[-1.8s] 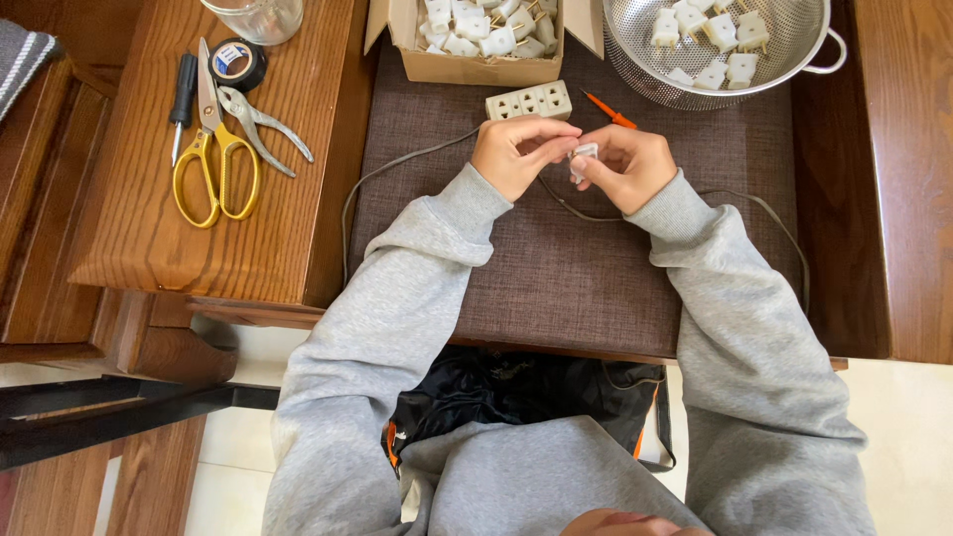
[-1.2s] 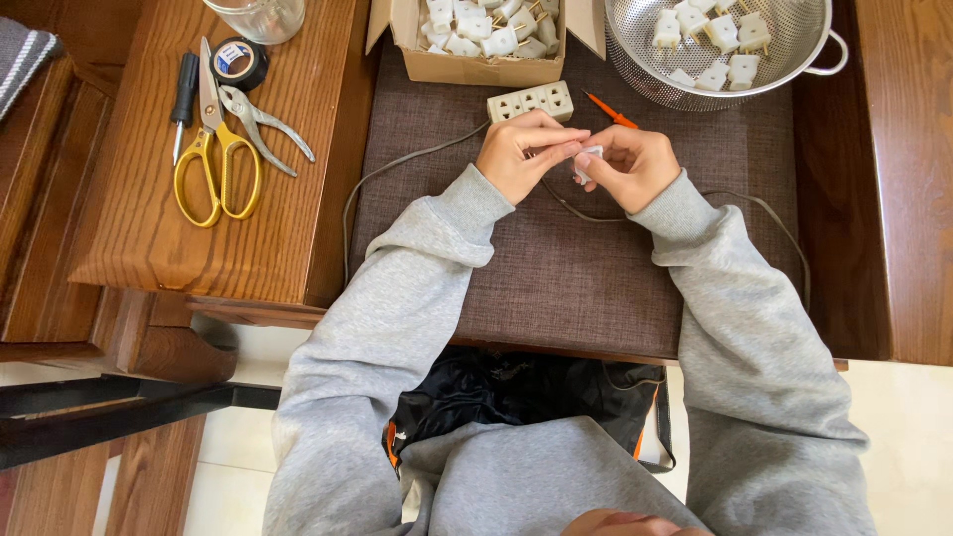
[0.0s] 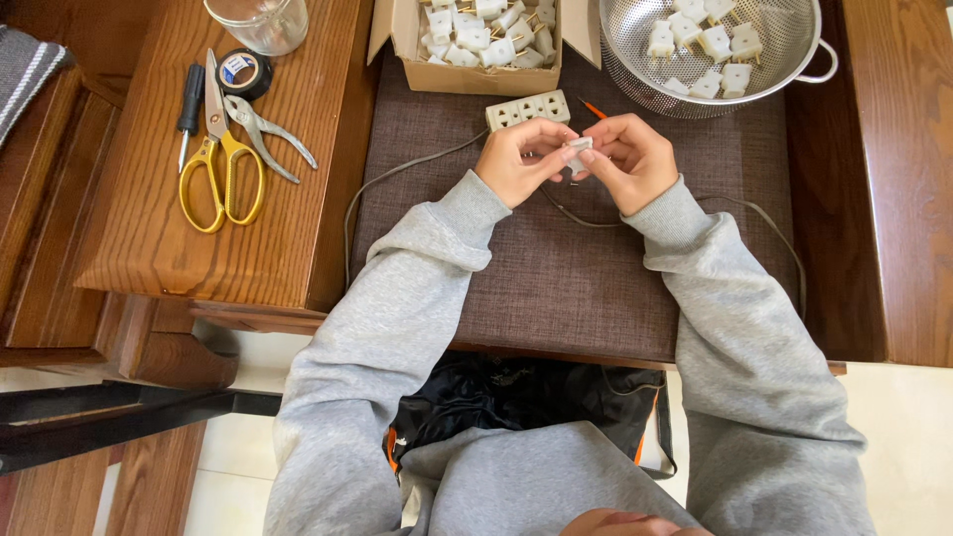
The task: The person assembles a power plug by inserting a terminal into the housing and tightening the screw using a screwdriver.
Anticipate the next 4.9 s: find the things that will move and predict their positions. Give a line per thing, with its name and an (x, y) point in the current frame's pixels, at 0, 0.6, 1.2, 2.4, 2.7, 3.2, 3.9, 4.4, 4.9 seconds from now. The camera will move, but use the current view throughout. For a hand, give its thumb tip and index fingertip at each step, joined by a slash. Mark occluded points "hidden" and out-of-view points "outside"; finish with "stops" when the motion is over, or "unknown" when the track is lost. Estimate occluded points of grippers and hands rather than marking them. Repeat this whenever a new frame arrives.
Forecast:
white plug housing base: (576, 153) (574, 157) (568, 149) (565, 134) (568, 142) (575, 142) (576, 161) stops
left hand: (576, 152)/(577, 134) (580, 157)/(580, 136) (569, 141)/(572, 126) (567, 127)/(570, 104) (570, 136)/(572, 115) (579, 147)/(578, 121) (584, 153)/(583, 133) stops
right hand: (581, 151)/(584, 130) (574, 159)/(581, 139) (594, 139)/(593, 128) (602, 139)/(602, 129) (611, 132)/(604, 126) (596, 138)/(597, 132) (590, 140)/(593, 131) (586, 145)/(588, 138) (585, 145)/(585, 129)

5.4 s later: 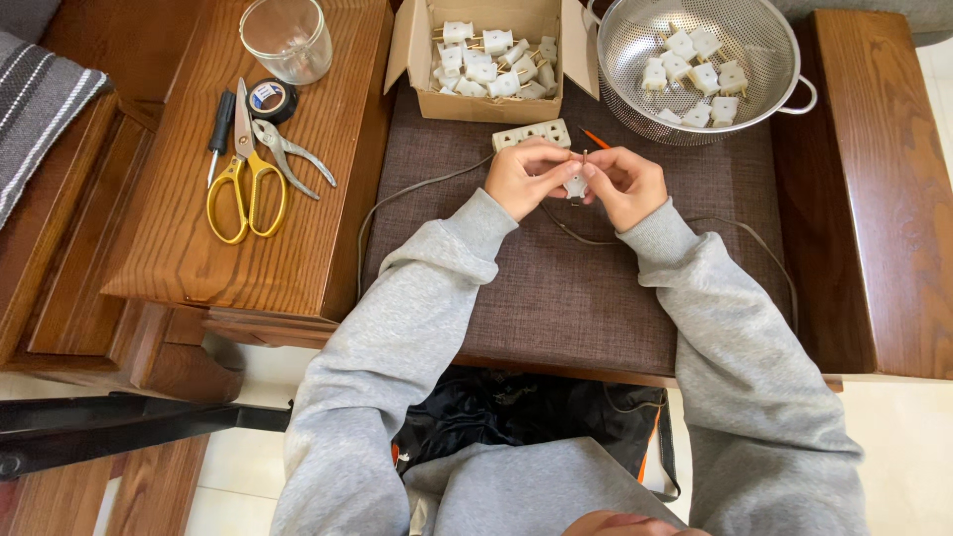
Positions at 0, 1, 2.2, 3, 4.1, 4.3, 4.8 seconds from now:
white plug housing base: (575, 183) (576, 184) (576, 184) (550, 139) (565, 160) (568, 165) (572, 167)
white plug housing cover: (522, 206) (522, 206) (522, 206) (522, 206) (588, 156) (581, 164) (577, 166)
brass terminal pin: hidden (570, 158) (560, 168) (531, 126) (550, 147) (556, 151) (559, 149)
left hand: (580, 166)/(578, 152) (579, 162)/(583, 140) (580, 169)/(583, 150) (540, 128)/(542, 115) (564, 149)/(565, 137) (567, 156)/(568, 144) (564, 155)/(566, 148)
right hand: (584, 166)/(581, 158) (586, 167)/(582, 163) (584, 174)/(581, 160) (600, 164)/(595, 159) (594, 159)/(602, 158) (579, 166)/(583, 158) (570, 174)/(578, 161)

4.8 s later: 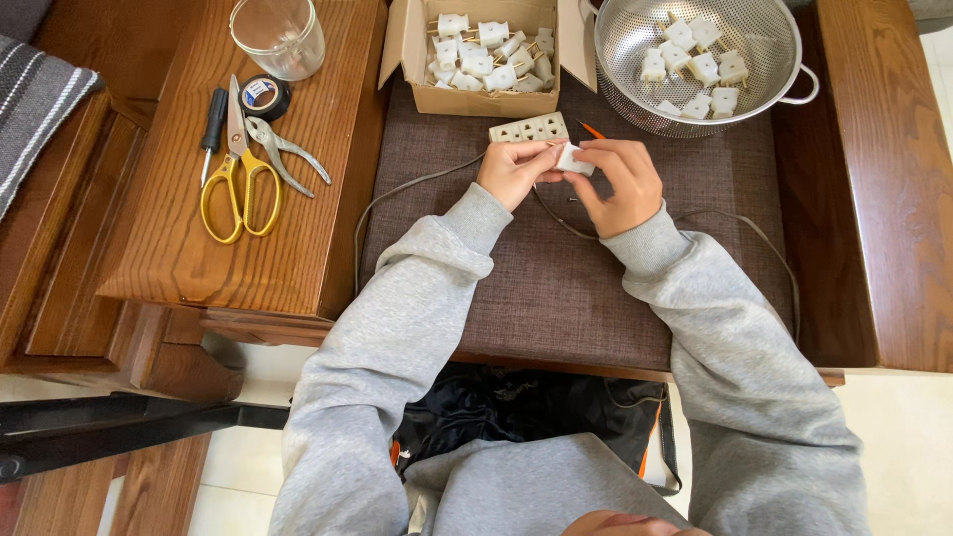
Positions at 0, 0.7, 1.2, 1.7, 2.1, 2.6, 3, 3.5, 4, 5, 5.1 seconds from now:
white plug housing base: (569, 161) (574, 160) (575, 155) (547, 131) (553, 138) (557, 142) (570, 160) (571, 163) (555, 149) (573, 160) (583, 158)
white plug housing cover: (575, 159) (578, 157) (577, 152) (551, 128) (554, 135) (558, 139) (571, 157) (572, 160) (556, 149) (574, 160) (585, 155)
brass terminal pin: (556, 143) (560, 141) (561, 137) (525, 118) (538, 124) (554, 131) (567, 137) (570, 140) (546, 125) hidden hidden
brass terminal pin: hidden hidden (550, 151) (538, 109) (558, 111) (566, 118) (581, 136) (583, 140) (561, 124) hidden hidden
small metal screw: (572, 199) (572, 199) (572, 199) (572, 199) (572, 199) (572, 199) (572, 199) (572, 199) (582, 181) (605, 142) (607, 146)
left hand: (562, 148)/(564, 141) (568, 146)/(569, 134) (576, 156)/(576, 128) (548, 137)/(543, 98) (559, 142)/(551, 108) (561, 148)/(550, 117) (577, 168)/(567, 137) (577, 167)/(568, 138) (558, 148)/(551, 122) (567, 158)/(586, 149) (583, 170)/(594, 166)
right hand: (567, 168)/(575, 155) (571, 166)/(581, 157) (586, 155)/(577, 169) (564, 176)/(560, 170) (553, 188)/(554, 183) (569, 169)/(568, 170) (578, 164)/(579, 163) (583, 156)/(589, 153) (567, 195)/(569, 190) (615, 138)/(613, 131) (613, 142)/(613, 134)

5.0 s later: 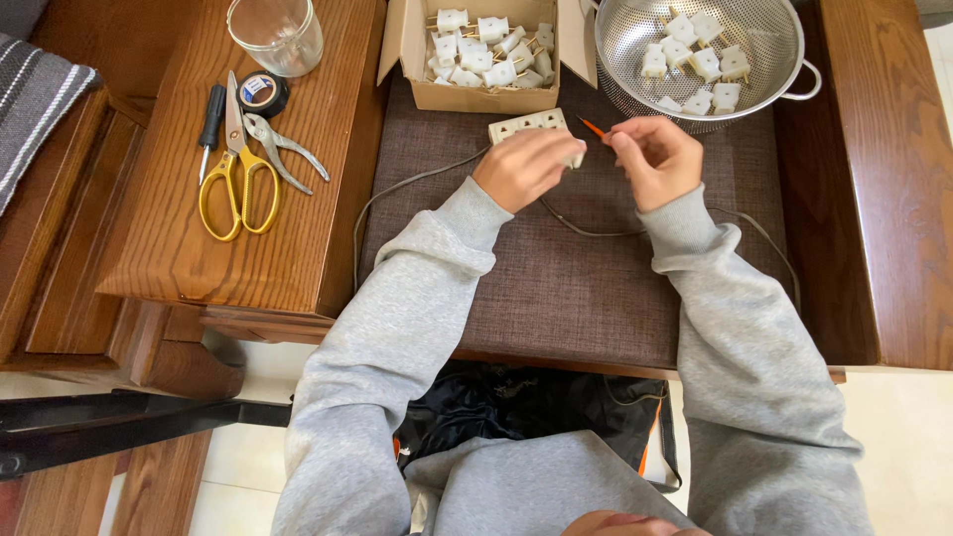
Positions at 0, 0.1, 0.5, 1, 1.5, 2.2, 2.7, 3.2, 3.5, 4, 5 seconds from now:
white plug housing base: (573, 156) (584, 155) (588, 175) (585, 171) (584, 166) (587, 179) (584, 183) (582, 168) stops
white plug housing cover: (575, 156) (585, 152) (589, 175) (586, 171) (585, 165) (588, 179) (585, 183) (585, 167) stops
orange screwdriver: (597, 131) (597, 131) (597, 131) (597, 131) (597, 131) (597, 131) (597, 131) (597, 131) (612, 150) (671, 112) (673, 146)
small metal screw: (606, 138) (608, 143) (591, 166) hidden hidden hidden hidden hidden hidden hidden hidden
left hand: (567, 154)/(586, 145) (583, 167)/(595, 162) (584, 182)/(596, 188) (585, 180)/(594, 183) (583, 176)/(597, 181) (588, 192)/(600, 193) (584, 186)/(598, 197) (581, 180)/(592, 192) stops
right hand: (616, 135)/(614, 127) (614, 138)/(613, 130) (594, 161)/(594, 159) (592, 165)/(589, 162) (592, 162)/(594, 160) (591, 172)/(595, 167) (591, 169)/(596, 164) (622, 135)/(617, 126) (621, 167)/(628, 147) (701, 102)/(698, 108) (694, 124)/(688, 132)

